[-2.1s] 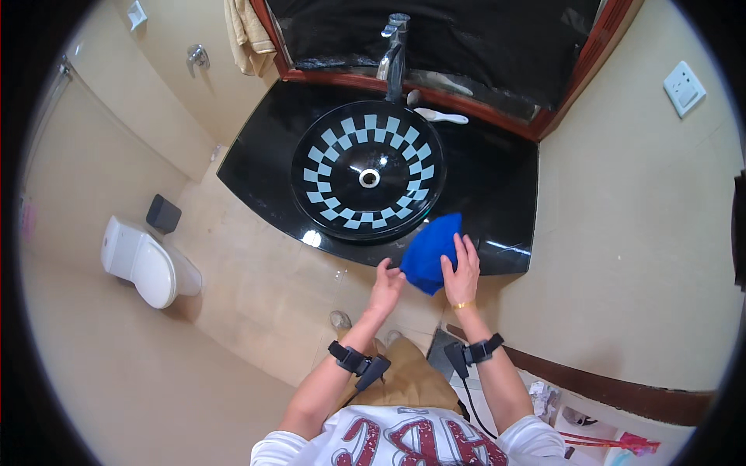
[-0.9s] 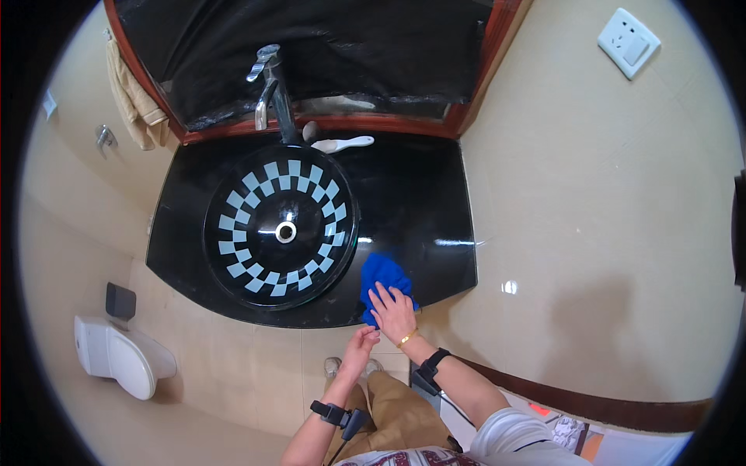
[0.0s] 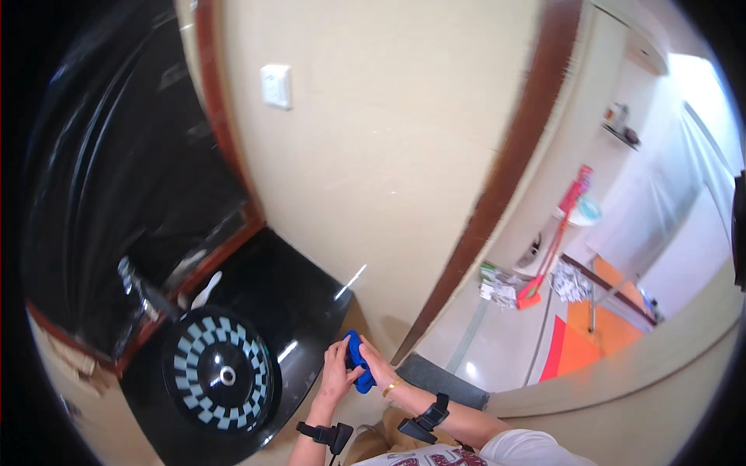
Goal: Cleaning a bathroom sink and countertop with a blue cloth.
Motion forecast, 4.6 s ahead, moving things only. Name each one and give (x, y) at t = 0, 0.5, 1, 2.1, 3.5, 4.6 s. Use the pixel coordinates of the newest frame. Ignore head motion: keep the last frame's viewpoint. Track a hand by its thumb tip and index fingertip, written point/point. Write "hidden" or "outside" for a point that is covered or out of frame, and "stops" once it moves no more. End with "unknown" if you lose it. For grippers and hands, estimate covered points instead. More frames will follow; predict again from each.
blue cloth: (359, 361) (384, 332) (425, 232) (397, 248) (340, 126) (276, 191)
left hand: (364, 367)/(351, 342) (365, 321)/(385, 318) (430, 245)/(407, 225) (397, 253)/(387, 240) (366, 144)/(344, 117) (294, 208)/(279, 197)
right hand: (363, 343)/(359, 338) (382, 341)/(382, 329) (463, 289)/(481, 247) (452, 309)/(455, 281) (335, 197)/(348, 161) (276, 210)/(278, 192)

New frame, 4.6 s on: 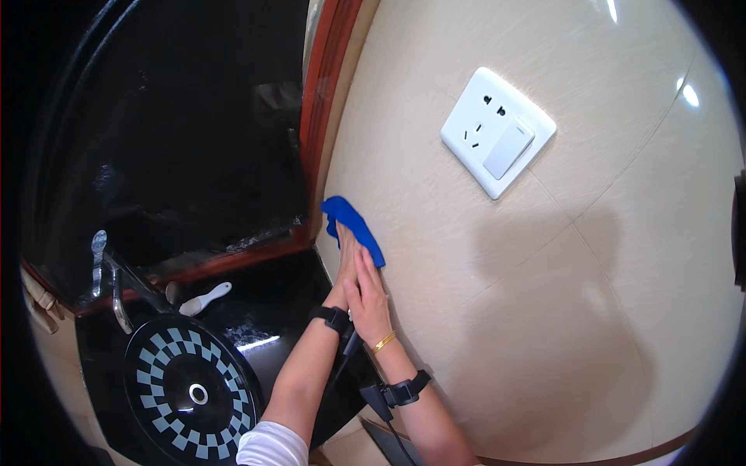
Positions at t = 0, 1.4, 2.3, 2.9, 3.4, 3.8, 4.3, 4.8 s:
blue cloth: (352, 226) (513, 452) outside outside outside (591, 435) outside outside
left hand: (367, 262)/(353, 236) outside/(501, 451) outside outside outside/(551, 460) (594, 436)/(595, 431) outside outside
right hand: (351, 279)/(362, 250) outside outside outside outside outside outside unknown

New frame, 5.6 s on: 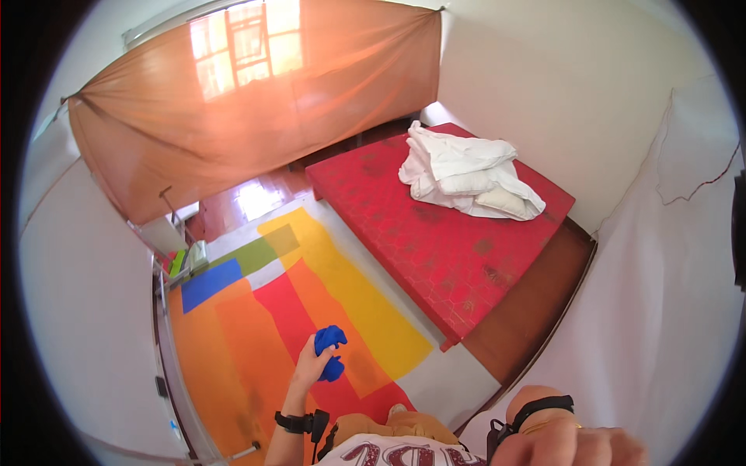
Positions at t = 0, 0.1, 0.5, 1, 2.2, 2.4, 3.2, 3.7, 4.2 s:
blue cloth: (330, 352) (339, 337) (350, 281) (357, 262) (391, 271) (345, 287) (299, 364) (253, 464) outside
left hand: (332, 348)/(329, 336) (341, 332)/(338, 321) (355, 279)/(354, 271) (362, 259)/(361, 251) (394, 272)/(391, 268) (348, 285)/(344, 281) (284, 346)/(286, 351) (260, 456)/(251, 457) outside

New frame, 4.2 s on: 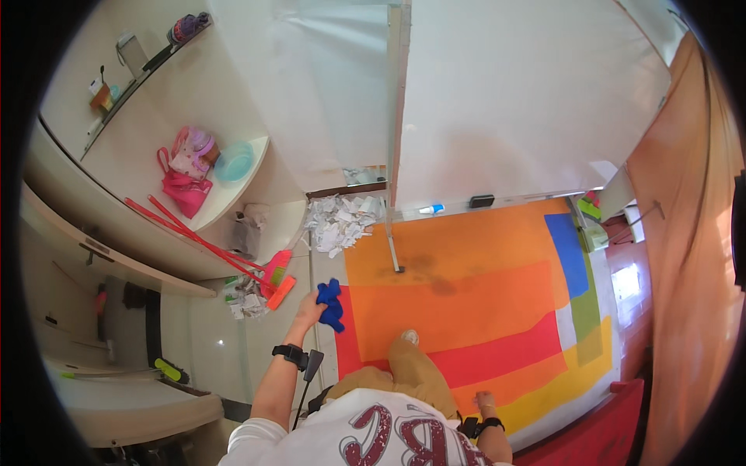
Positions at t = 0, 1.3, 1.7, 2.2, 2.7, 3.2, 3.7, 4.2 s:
blue cloth: (331, 304) (213, 201) hidden hidden hidden hidden hidden hidden
left hand: (327, 306)/(323, 295) (301, 241)/(303, 240) (388, 237)/(389, 238) (508, 379)/(506, 376) (505, 409)/(503, 409) outside outside outside
right hand: (477, 390)/(475, 394) (406, 383)/(407, 389) (366, 438)/(363, 439) (340, 459)/(336, 455) outside outside outside outside

